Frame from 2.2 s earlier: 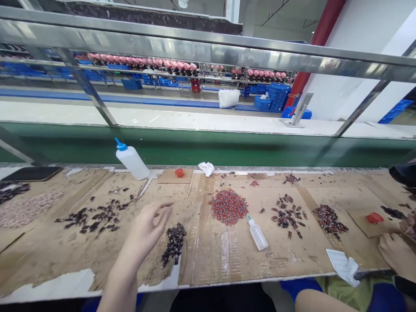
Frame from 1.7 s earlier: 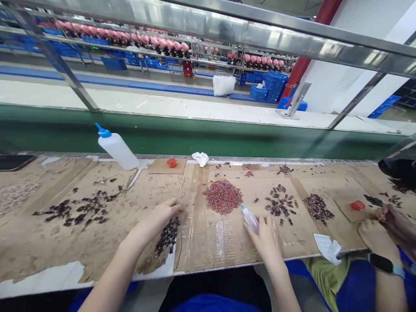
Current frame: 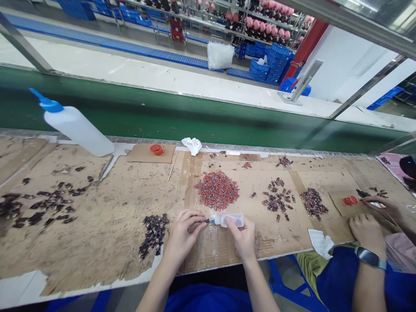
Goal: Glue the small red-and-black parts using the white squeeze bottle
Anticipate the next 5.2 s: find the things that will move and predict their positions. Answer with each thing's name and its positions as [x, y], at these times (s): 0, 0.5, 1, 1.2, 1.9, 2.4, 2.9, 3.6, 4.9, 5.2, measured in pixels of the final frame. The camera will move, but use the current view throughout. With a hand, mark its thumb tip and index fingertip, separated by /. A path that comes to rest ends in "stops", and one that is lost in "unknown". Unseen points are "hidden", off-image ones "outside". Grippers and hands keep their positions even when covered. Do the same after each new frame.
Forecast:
small white squeeze bottle with blue tip: [230, 221] [230, 220] [229, 219] [237, 217] [252, 223] [252, 223] [252, 223] [252, 223] [253, 219] [259, 218]
small red patterned part: hidden hidden hidden hidden [215, 205] [215, 208] [211, 211] [216, 217] hidden hidden
left hand: [204, 221]/[205, 222] [205, 221]/[206, 223] [204, 221]/[206, 223] [204, 221]/[206, 223] [198, 219]/[201, 217] [200, 220]/[203, 216] [202, 222]/[206, 218] [213, 225]/[215, 222] [158, 228]/[176, 220] [186, 220]/[194, 219]
right hand: [226, 217]/[223, 219] [228, 216]/[224, 218] [226, 216]/[224, 219] [235, 214]/[233, 218] [217, 205]/[215, 205] [219, 208]/[215, 208] [212, 212]/[210, 213] [216, 220]/[217, 220] [249, 215]/[255, 206] [250, 218]/[253, 213]

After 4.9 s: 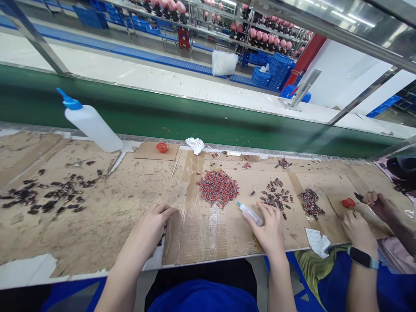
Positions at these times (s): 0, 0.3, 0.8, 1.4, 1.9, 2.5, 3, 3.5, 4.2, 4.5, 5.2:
small white squeeze bottle with blue tip: [251, 214] [257, 212] [233, 212] [223, 213] [222, 212] [222, 212] [228, 221] [209, 231] stops
small black plastic part: hidden [194, 210] [200, 216] [201, 216] [201, 215] [201, 216] [200, 215] [189, 211] [230, 216] [233, 205] [240, 210]
small red patterned part: hidden hidden hidden hidden hidden hidden hidden [212, 204] [239, 201] [238, 206] [243, 210]
left hand: [161, 221]/[177, 215] [187, 213]/[194, 213] [197, 219]/[201, 215] [196, 217]/[198, 215] [196, 217]/[197, 215] [196, 217]/[197, 215] [198, 218]/[201, 211] [187, 217]/[190, 215] [229, 221]/[230, 215] [233, 208]/[234, 204] [238, 214]/[240, 211]
right hand: [247, 212]/[253, 204] [248, 214]/[251, 210] [231, 213]/[230, 209] [221, 211]/[220, 216] [222, 210]/[220, 214] [220, 211]/[218, 215] [228, 225]/[232, 220] [215, 202]/[209, 206] [240, 199]/[237, 201] [241, 205]/[242, 198] [247, 215]/[241, 211]

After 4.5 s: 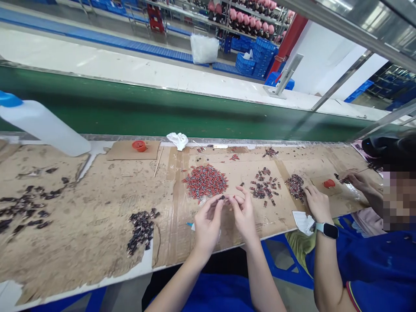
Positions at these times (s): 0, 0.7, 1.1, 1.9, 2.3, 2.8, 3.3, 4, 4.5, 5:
small white squeeze bottle with blue tip: [194, 228] [194, 228] [194, 228] [194, 228] [194, 228] [202, 228] [232, 210] [218, 204] stops
small black plastic part: [222, 198] [231, 202] [231, 206] [229, 206] [250, 192] hidden hidden hidden hidden hidden
small red patterned part: [228, 198] [233, 201] [232, 205] [231, 205] [252, 193] hidden hidden hidden hidden hidden
left hand: [222, 201]/[224, 197] [229, 206]/[231, 202] [232, 209]/[234, 207] [230, 209]/[228, 206] [226, 203]/[226, 195] [181, 210]/[187, 203] [166, 208]/[170, 212] [194, 214]/[194, 212] stops
right hand: [231, 197]/[232, 190] [238, 205]/[231, 202] [239, 208]/[228, 208] [231, 207]/[230, 204] [250, 196]/[248, 193] [203, 234]/[204, 220] [232, 209]/[230, 207] [217, 203]/[217, 206] stops

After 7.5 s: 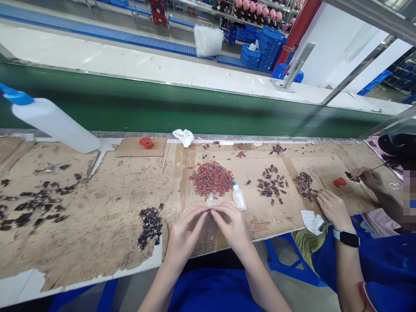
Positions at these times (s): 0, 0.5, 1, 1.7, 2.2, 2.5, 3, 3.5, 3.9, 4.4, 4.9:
small white squeeze bottle with blue tip: [239, 198] [239, 198] [239, 198] [239, 198] [239, 198] [240, 197] [231, 203] [218, 200] [218, 199] [217, 200] [238, 200]
small black plastic part: [209, 210] [211, 216] [214, 213] [219, 214] hidden hidden hidden hidden hidden hidden hidden
small red patterned part: [211, 209] [213, 215] [216, 212] [220, 213] hidden hidden hidden hidden hidden hidden hidden
left hand: [205, 216]/[210, 211] [206, 217]/[211, 219] [211, 218]/[213, 214] [217, 219]/[218, 216] [164, 203]/[163, 204] [171, 204]/[175, 205] [195, 212]/[198, 207] stops
right hand: [212, 211]/[207, 211] [215, 215]/[210, 209] [217, 213]/[214, 211] [223, 216]/[218, 217] [260, 195]/[261, 191] [235, 201]/[240, 199] [232, 202]/[230, 209] [217, 204]/[217, 205] [219, 203]/[218, 203] [218, 204]/[217, 204] [238, 201]/[238, 201]

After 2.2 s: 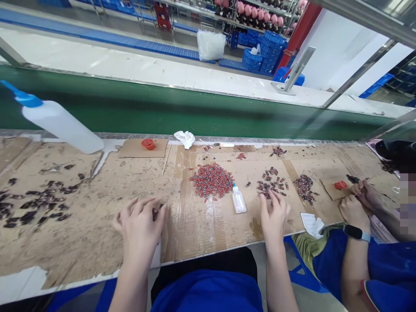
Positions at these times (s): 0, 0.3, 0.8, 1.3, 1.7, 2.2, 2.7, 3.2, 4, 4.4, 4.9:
small white squeeze bottle with blue tip: [239, 199] [238, 199] [230, 205] [218, 202] [218, 201] [217, 201] [237, 201] [250, 214] stops
small red patterned part: hidden hidden hidden hidden hidden hidden hidden [217, 199] [213, 205] [212, 207] [207, 208]
left hand: [164, 203]/[163, 205] [171, 205]/[175, 206] [194, 213]/[197, 208] [195, 213]/[197, 209] [194, 214]/[197, 210] [195, 213]/[197, 210] [194, 213]/[197, 208] [194, 213]/[197, 213] [199, 215]/[199, 212] [202, 215]/[204, 212] [201, 216]/[206, 209]
right hand: [259, 197]/[260, 193] [234, 203]/[239, 201] [231, 204]/[229, 210] [216, 205]/[216, 206] [218, 204]/[217, 204] [217, 205]/[216, 206] [237, 203]/[238, 203] [225, 201]/[219, 200] [213, 208]/[207, 207] [210, 205]/[208, 208] [207, 210]/[201, 210]

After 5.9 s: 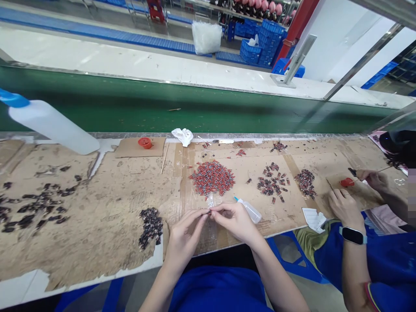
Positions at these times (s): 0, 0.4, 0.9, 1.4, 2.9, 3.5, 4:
small white squeeze bottle with blue tip: [250, 211] [250, 211] [250, 211] [250, 211] [217, 202] stops
left hand: [206, 217]/[210, 213] [207, 218]/[210, 213] [213, 217]/[215, 209] [155, 212]/[150, 215] [197, 212]/[199, 206] stops
right hand: [211, 214]/[205, 215] [211, 215]/[208, 216] [219, 212]/[216, 214] [258, 196]/[259, 193] [217, 201]/[217, 205] [219, 200]/[219, 205] [216, 201]/[215, 203]

